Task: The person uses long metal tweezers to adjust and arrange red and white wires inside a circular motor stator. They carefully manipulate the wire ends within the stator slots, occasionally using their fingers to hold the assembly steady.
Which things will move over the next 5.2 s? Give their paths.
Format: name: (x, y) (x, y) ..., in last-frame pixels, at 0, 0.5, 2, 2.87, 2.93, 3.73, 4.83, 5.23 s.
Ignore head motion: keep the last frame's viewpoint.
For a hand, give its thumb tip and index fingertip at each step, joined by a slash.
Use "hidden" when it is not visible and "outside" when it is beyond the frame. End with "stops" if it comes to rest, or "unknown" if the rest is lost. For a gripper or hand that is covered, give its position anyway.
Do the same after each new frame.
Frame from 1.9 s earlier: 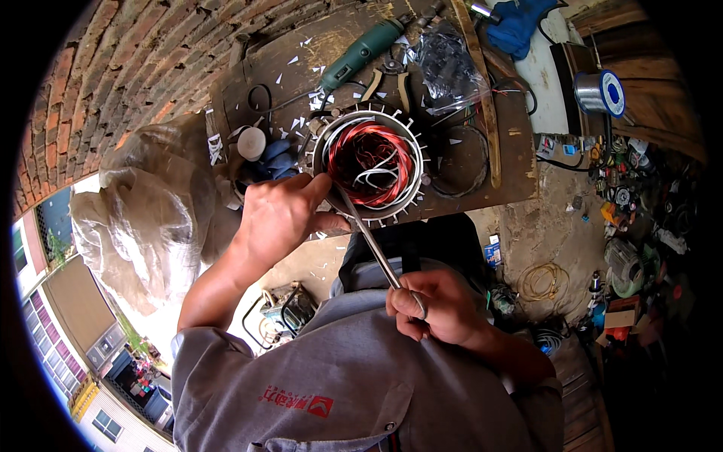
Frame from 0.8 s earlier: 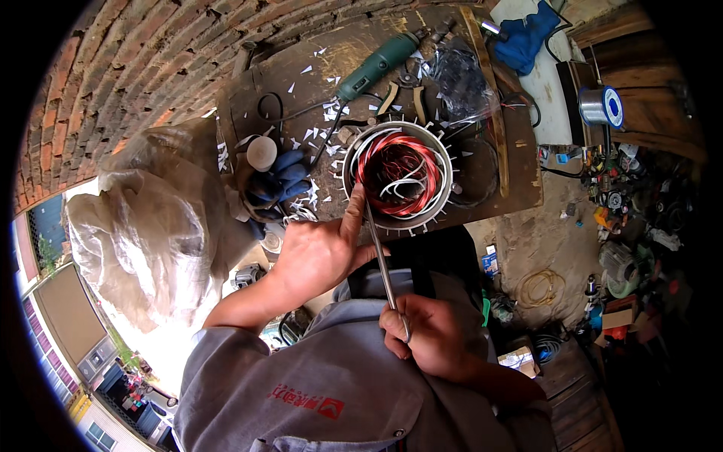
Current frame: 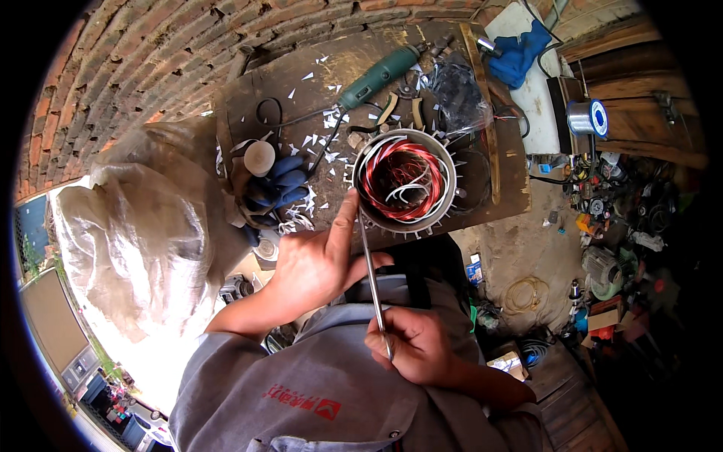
long metal scissors: (371, 272) (441, 268) (415, 262) (447, 271) (451, 266) (450, 243) (530, 149) (519, 227)
left hand: (381, 263)/(342, 189) (395, 263)/(399, 227) (411, 250)/(423, 225) (414, 251)/(425, 227) (415, 251)/(425, 228) (348, 190)/(335, 168) (358, 228)/(332, 183) (372, 251)/(378, 211)
right hand: (366, 336)/(367, 340) (430, 344)/(412, 338) (419, 309)/(385, 308) (429, 335)/(416, 337) (442, 335)/(427, 336) (458, 309)/(446, 310) (482, 165)/(475, 157) (483, 283)/(478, 279)

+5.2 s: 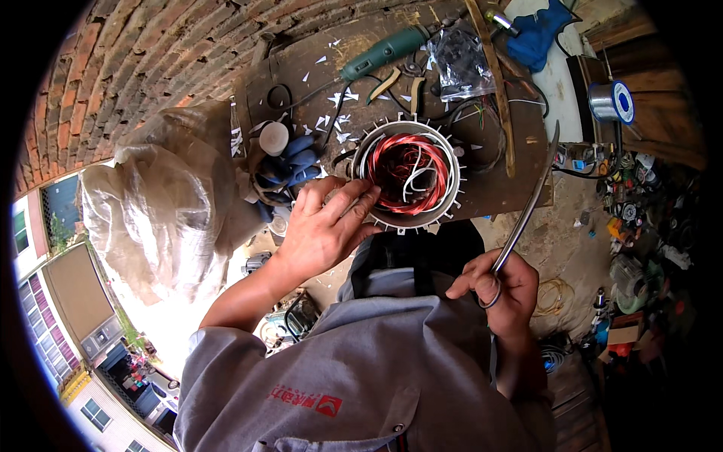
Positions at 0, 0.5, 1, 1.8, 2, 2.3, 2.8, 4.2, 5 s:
long metal scissors: (525, 218) (432, 268) (427, 260) (423, 259) (423, 257) (425, 255) (426, 250) (387, 261) (388, 259)
left hand: (372, 232)/(377, 191) (365, 229)/(373, 193) (361, 228)/(371, 195) (361, 231)/(368, 197) (361, 231)/(368, 196) (362, 230)/(368, 196) (371, 249)/(364, 225) (374, 245)/(371, 219) (374, 253)/(370, 222)
right hand: (478, 277)/(476, 272) (467, 316)/(450, 335) (463, 309)/(447, 330) (464, 300)/(447, 326) (463, 298)/(443, 322) (465, 291)/(448, 317) (472, 286)/(456, 313) (385, 313)/(381, 327) (386, 312)/(383, 325)

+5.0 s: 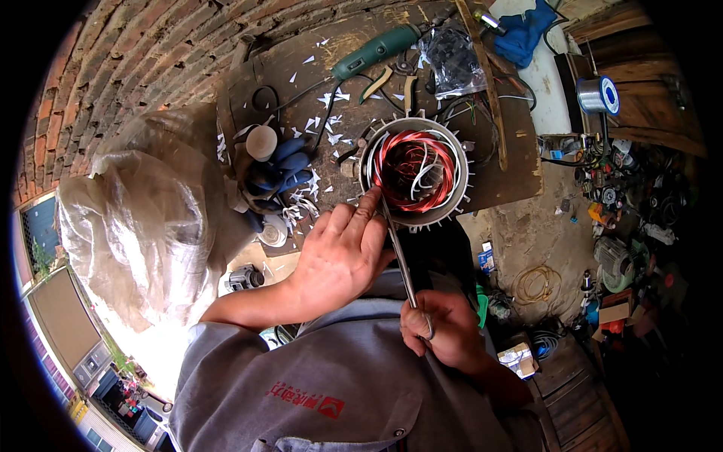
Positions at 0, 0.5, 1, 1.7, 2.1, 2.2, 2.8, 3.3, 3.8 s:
long metal scissors: (400, 259) (408, 256) (406, 255) (425, 257) (417, 253) (417, 253) (418, 251) (417, 248) (412, 245)
left hand: (380, 255)/(376, 223) (383, 260)/(380, 227) (381, 259)/(379, 226) (369, 252)/(365, 206) (396, 249)/(407, 206) (395, 250)/(406, 207) (398, 246)/(406, 206) (393, 244)/(401, 205) (392, 239)/(399, 199)
right hand: (405, 313)/(401, 327) (428, 305)/(424, 325) (416, 310)/(411, 321) (465, 314)/(432, 332) (475, 300)/(435, 330) (476, 298)/(436, 328) (477, 293)/(440, 327) (473, 289)/(438, 320) (469, 291)/(433, 319)

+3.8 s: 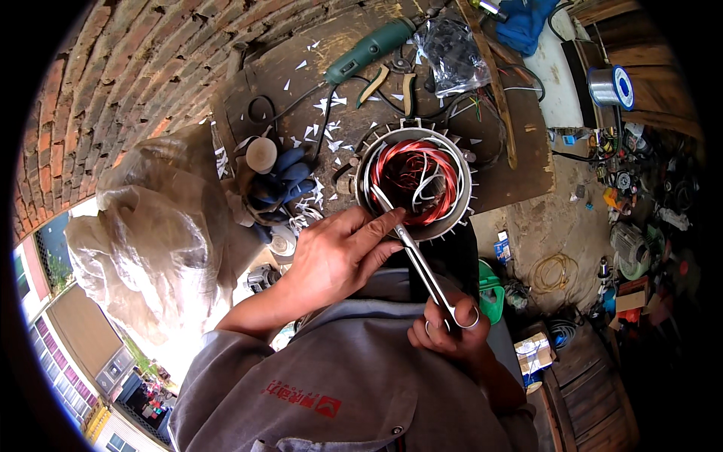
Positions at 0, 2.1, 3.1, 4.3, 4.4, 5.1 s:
long metal scissors: (416, 258) (350, 276) (531, 128) (441, 280) (440, 277) (445, 271)
motor stator with red windings: (413, 183) (416, 184) (433, 203) stops
left hand: (395, 252)/(400, 211) (328, 237)/(291, 180) (423, 271)/(369, 193) (392, 255)/(389, 198) stops
right hand: (473, 305)/(439, 330) (349, 344)/(359, 344) (505, 160)/(487, 157) (493, 329)/(450, 341) (485, 326)/(452, 339) (497, 311)/(461, 330)

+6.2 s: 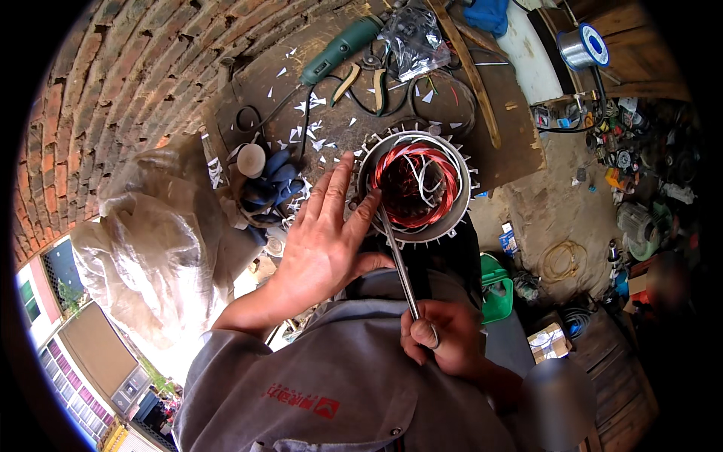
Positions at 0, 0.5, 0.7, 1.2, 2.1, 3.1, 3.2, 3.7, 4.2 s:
long metal scissors: (401, 270) (391, 270) (381, 275) (403, 266) (380, 258) (349, 242) (346, 240) (349, 240) (362, 247)
left hand: (383, 262)/(374, 190) (396, 262)/(373, 185) (390, 265)/(353, 182) (369, 258)/(376, 175) (349, 228)/(367, 161) (360, 233)/(373, 161) (362, 236)/(375, 162) (370, 238)/(369, 159) (329, 231)/(300, 169)
right hand: (407, 327)/(401, 335) (384, 328)/(384, 335) (375, 349)/(375, 348) (417, 332)/(394, 332) (386, 313)/(366, 326) (325, 289)/(304, 303) (319, 288)/(302, 303) (316, 292)/(307, 300) (350, 328)/(353, 322)

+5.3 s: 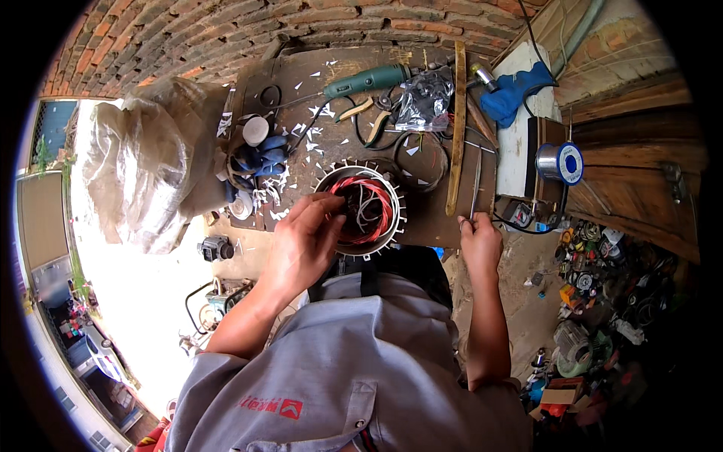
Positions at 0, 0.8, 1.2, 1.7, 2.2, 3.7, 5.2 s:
motor stator with red windings: (358, 210) (358, 211) (363, 212) (365, 210) stops
left hand: (339, 221)/(339, 203) (372, 258)/(358, 225) (376, 254)/(365, 228) (385, 258)/(373, 234) (389, 273)/(385, 234) (396, 268)/(390, 230) (410, 257)/(389, 211)
right hand: (462, 219)/(470, 222) (390, 205)/(370, 198) (394, 214)/(389, 209) (406, 217)/(398, 214) (411, 231)/(402, 221) (410, 204)/(397, 207) (401, 188)/(393, 191)

